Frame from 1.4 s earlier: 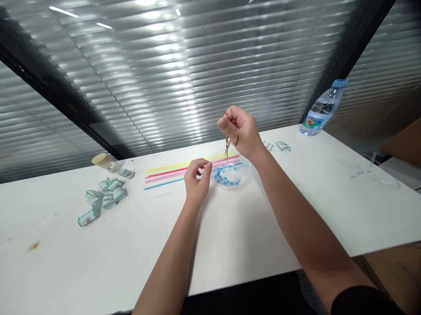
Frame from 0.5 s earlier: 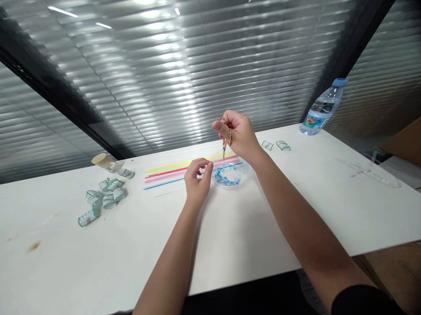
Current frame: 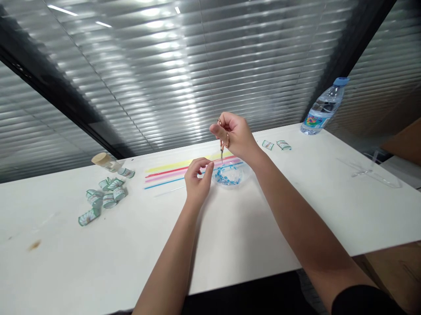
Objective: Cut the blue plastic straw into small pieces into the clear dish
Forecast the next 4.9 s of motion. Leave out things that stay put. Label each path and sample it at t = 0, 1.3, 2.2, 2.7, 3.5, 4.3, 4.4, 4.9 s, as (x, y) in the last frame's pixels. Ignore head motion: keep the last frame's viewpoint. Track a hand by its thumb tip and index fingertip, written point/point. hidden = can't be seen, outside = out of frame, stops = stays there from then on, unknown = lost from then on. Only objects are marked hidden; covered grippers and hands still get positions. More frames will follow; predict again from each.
small rose-gold scissors: (222, 145) (222, 145) (224, 144) (236, 134) (244, 129) (248, 128) (250, 127) (256, 142)
short pale translucent straw: (216, 162) (216, 162) (217, 162) (190, 309) (224, 291) (226, 209) (226, 207) (230, 214)
left hand: (212, 163)/(213, 167) (212, 164)/(213, 167) (213, 165)/(214, 168) (175, 290)/(186, 307) (214, 298)/(222, 295) (224, 213)/(227, 214) (220, 211)/(223, 211) (225, 218)/(227, 220)
right hand: (210, 128)/(224, 133) (211, 126)/(225, 133) (213, 119)/(228, 134) (224, 102)/(243, 123) (241, 87)/(253, 114) (242, 84)/(255, 114) (243, 84)/(258, 112) (261, 128)/(261, 134)

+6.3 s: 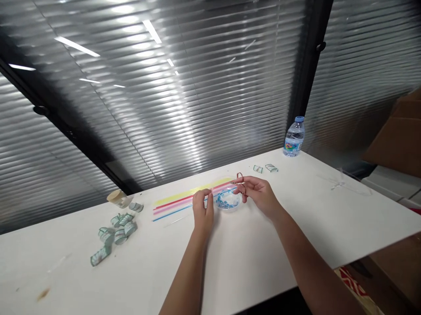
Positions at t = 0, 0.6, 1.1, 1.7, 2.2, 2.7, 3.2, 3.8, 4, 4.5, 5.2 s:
small rose-gold scissors: (237, 180) (240, 182) (241, 185) (239, 181) (239, 182) (243, 184) (236, 200) (236, 200) (234, 208) stops
short pale translucent straw: (214, 190) (213, 190) (223, 194) (225, 193) (225, 194) (217, 192) (221, 191) (218, 191) (218, 192) (224, 194) (224, 193)
left hand: (210, 194)/(212, 193) (210, 193)/(212, 193) (219, 200)/(222, 199) (219, 200)/(223, 199) (220, 200)/(221, 196) (212, 195)/(214, 193) (217, 198)/(220, 196) (212, 197)/(214, 194) (212, 197)/(214, 194) (219, 200)/(222, 197) (219, 198)/(222, 197)
right hand: (238, 187)/(234, 183) (240, 193)/(233, 195) (231, 201)/(225, 195) (232, 199)/(227, 197) (233, 198)/(227, 197) (233, 200)/(228, 200) (230, 202)/(241, 208) (229, 207)/(234, 214) (226, 216)/(236, 225) (226, 215)/(239, 223) (225, 214)/(239, 220)

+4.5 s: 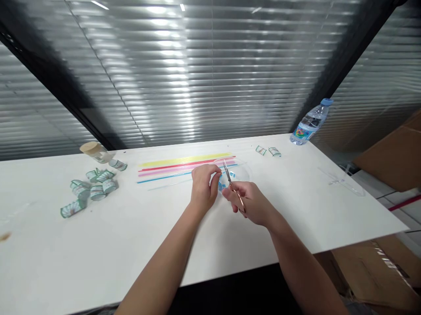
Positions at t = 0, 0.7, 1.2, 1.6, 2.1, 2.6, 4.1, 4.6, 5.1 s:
small rose-gold scissors: (232, 186) (233, 184) (233, 183) (233, 183) (231, 184) (231, 184) (245, 174) (236, 184) (227, 187)
short pale translucent straw: (223, 170) (223, 169) (223, 168) (223, 167) (224, 169) (224, 170) (230, 176) (219, 169) (220, 169)
left hand: (216, 175)/(220, 173) (216, 173)/(220, 173) (217, 172)/(220, 172) (218, 172)/(220, 170) (219, 172)/(221, 172) (220, 173)/(221, 174) (226, 179)/(228, 180) (215, 170)/(216, 171) (218, 171)/(218, 174)
right hand: (222, 193)/(234, 203) (222, 191)/(235, 200) (222, 192)/(237, 200) (222, 191)/(235, 199) (221, 192)/(236, 202) (222, 190)/(236, 203) (232, 179)/(234, 182) (223, 190)/(233, 198) (217, 200)/(234, 203)

